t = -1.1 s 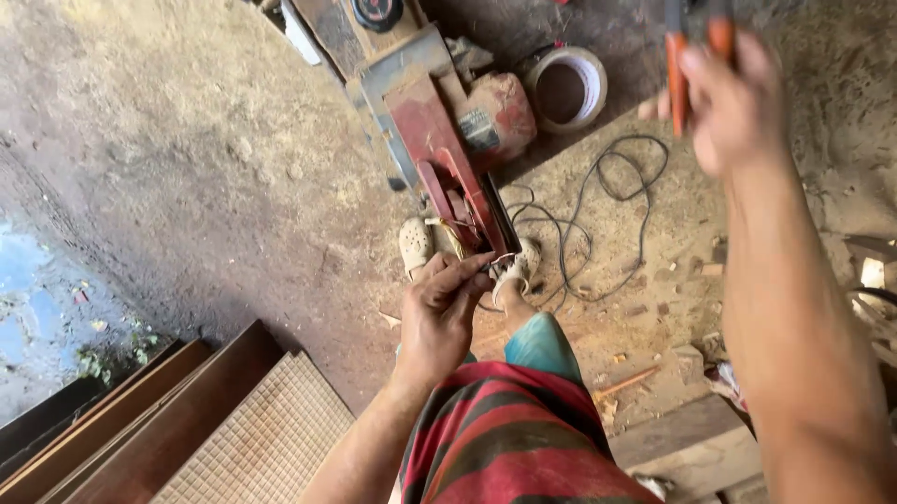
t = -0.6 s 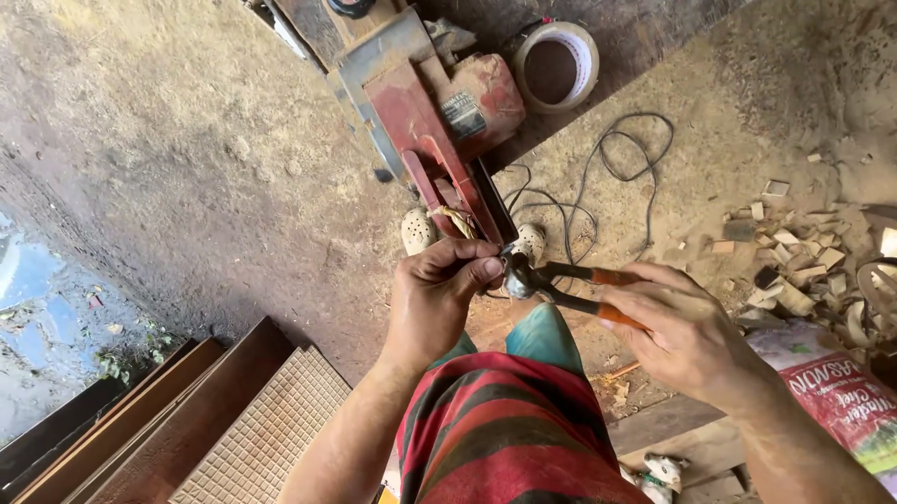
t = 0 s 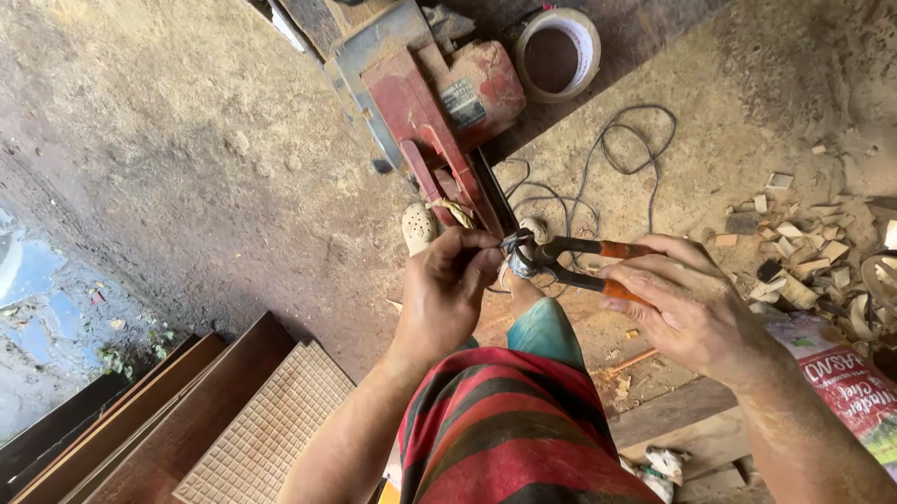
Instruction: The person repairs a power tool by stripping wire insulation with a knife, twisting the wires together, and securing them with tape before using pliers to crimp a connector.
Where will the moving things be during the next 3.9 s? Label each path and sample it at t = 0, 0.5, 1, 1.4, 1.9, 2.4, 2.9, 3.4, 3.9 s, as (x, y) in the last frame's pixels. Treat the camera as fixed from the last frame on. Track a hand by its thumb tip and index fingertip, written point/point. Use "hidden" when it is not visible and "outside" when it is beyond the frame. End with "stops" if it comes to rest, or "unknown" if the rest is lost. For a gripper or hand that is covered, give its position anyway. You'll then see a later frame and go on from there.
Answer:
orange-handled pincer pliers: (575, 262) (577, 265) (580, 276) (582, 280) (583, 285) (822, 138) (599, 289) outside (620, 6)
power tool's short wire leads: (469, 223) (477, 225) (478, 224) (481, 229) (484, 259) (489, 241) (511, 246) stops
left hand: (498, 257)/(499, 251) (502, 258)/(502, 256) (504, 260)/(506, 248) (503, 273)/(509, 256) (501, 305)/(504, 298) (467, 297)/(466, 298) (511, 291)/(519, 285) (486, 294)/(500, 287) (515, 283)/(520, 272)
right hand: (623, 305)/(612, 271) (622, 305)/(608, 265) (624, 299)/(613, 275) (628, 300)/(624, 283) (628, 270)/(639, 279) (727, 251)/(753, 255) (654, 293)/(668, 302) (773, 205)/(804, 231) (614, 28)/(636, 45)

